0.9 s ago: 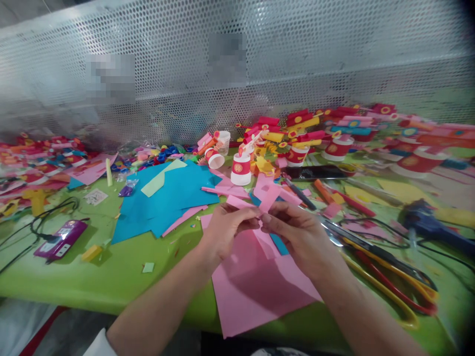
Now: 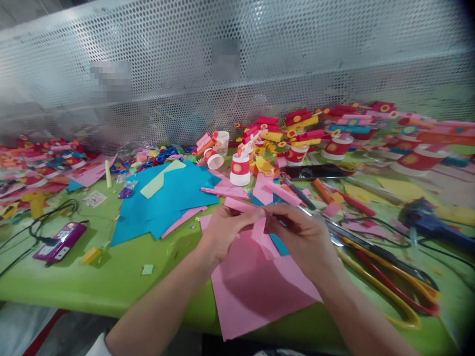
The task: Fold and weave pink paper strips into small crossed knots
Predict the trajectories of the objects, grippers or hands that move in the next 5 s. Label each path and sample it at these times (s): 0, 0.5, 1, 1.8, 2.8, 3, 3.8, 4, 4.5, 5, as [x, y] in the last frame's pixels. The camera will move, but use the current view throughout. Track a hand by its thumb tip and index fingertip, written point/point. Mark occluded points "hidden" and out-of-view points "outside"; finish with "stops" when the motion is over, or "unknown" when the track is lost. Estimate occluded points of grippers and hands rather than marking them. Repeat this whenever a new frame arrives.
left hand: [263, 210]/[265, 211] [267, 211]/[268, 210] [265, 213]/[265, 207] [268, 214]/[268, 212] [260, 216]/[259, 223] [265, 218]/[260, 225] [265, 213]/[260, 223] [262, 212]/[260, 221] [267, 213]/[264, 213] [257, 204]/[258, 205]
right hand: [265, 218]/[262, 210] [265, 214]/[262, 202] [265, 215]/[263, 202] [267, 212]/[264, 211] [270, 208]/[264, 212] [267, 212]/[264, 214] [268, 209]/[262, 211] [264, 214]/[262, 210] stops

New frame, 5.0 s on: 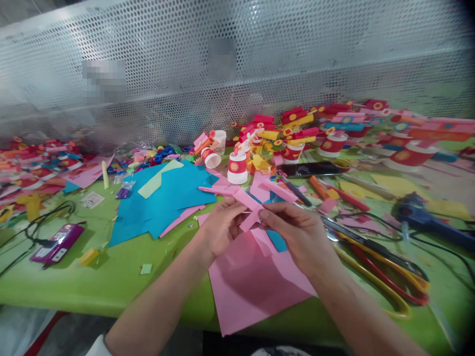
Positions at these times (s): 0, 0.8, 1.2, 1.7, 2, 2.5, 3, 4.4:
left hand: [254, 202]/[255, 203] [260, 206]/[257, 209] [258, 203]/[258, 212] [257, 202]/[251, 210] [258, 204]/[255, 210] [261, 206]/[258, 212] stops

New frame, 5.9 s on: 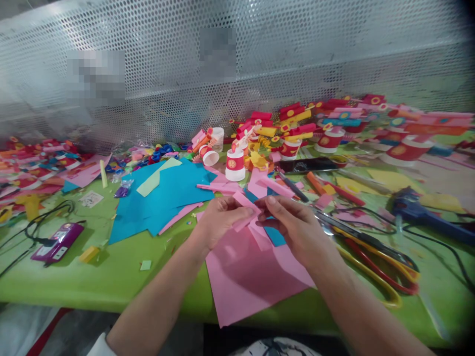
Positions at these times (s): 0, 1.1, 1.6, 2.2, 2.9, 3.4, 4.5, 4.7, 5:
interwoven pink paper strips: [253, 211] [253, 204] [259, 201] [262, 211] [258, 212] [258, 210] [258, 214] [259, 214] [261, 212]
left hand: [255, 209]/[254, 211] [257, 206]/[252, 203] [256, 207]/[256, 201] [254, 207]/[255, 201] [261, 209]/[256, 200] [260, 208]/[258, 204] [260, 208]/[258, 207] [262, 210]/[261, 209] [265, 210]/[262, 206]
right hand: [264, 201]/[258, 206] [254, 208]/[253, 200] [259, 211]/[264, 201] [262, 212]/[264, 205] [261, 210]/[258, 205] stops

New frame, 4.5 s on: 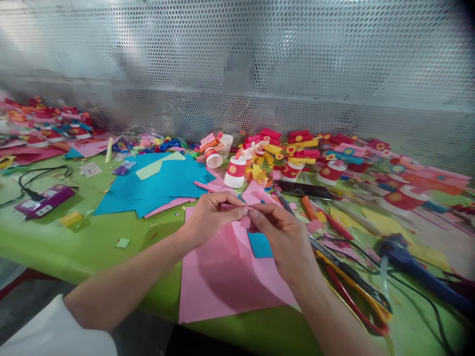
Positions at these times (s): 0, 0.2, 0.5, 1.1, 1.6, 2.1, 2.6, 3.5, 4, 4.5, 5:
interwoven pink paper strips: [246, 216] [247, 216] [249, 214] [250, 212] [250, 208] [249, 209] [248, 212] [244, 214] [244, 217] [251, 209] [250, 206]

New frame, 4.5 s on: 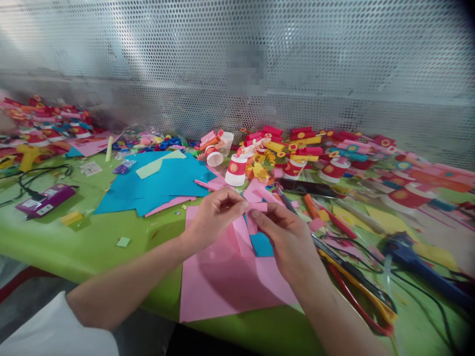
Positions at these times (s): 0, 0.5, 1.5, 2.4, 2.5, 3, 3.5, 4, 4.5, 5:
interwoven pink paper strips: [252, 208] [251, 205] [247, 207] [248, 201] [247, 200] [252, 206] [249, 211] [246, 208] [246, 213] [244, 215]
left hand: [248, 204]/[245, 208] [250, 213]/[252, 206] [248, 204]/[241, 212] [246, 198]/[236, 203] [244, 197]/[234, 201] [251, 207]/[247, 205] [246, 212]/[248, 213] [244, 213]/[244, 208] stops
right hand: [250, 210]/[252, 212] [250, 213]/[250, 216] [245, 214]/[246, 214] [249, 210]/[256, 194] [247, 211]/[249, 204] [248, 213]/[252, 222] [242, 218]/[247, 226] [245, 214]/[250, 214] [248, 213]/[249, 210] [248, 215]/[248, 211]

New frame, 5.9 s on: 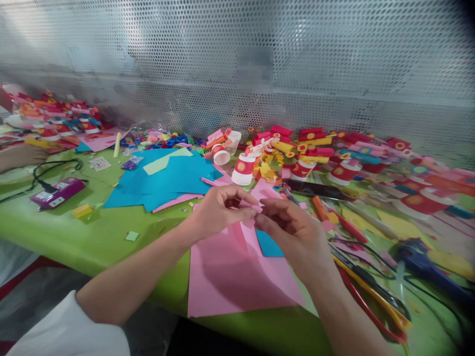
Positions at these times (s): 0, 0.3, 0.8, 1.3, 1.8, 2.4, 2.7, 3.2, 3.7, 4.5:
right hand: [255, 215]/[258, 205] [261, 211]/[261, 205] [259, 213]/[258, 207] [259, 214]/[257, 210] [265, 208]/[263, 207] [261, 211]/[259, 212] [265, 210]/[263, 217] [264, 208]/[261, 212] [258, 207]/[256, 211] [261, 205]/[261, 207]

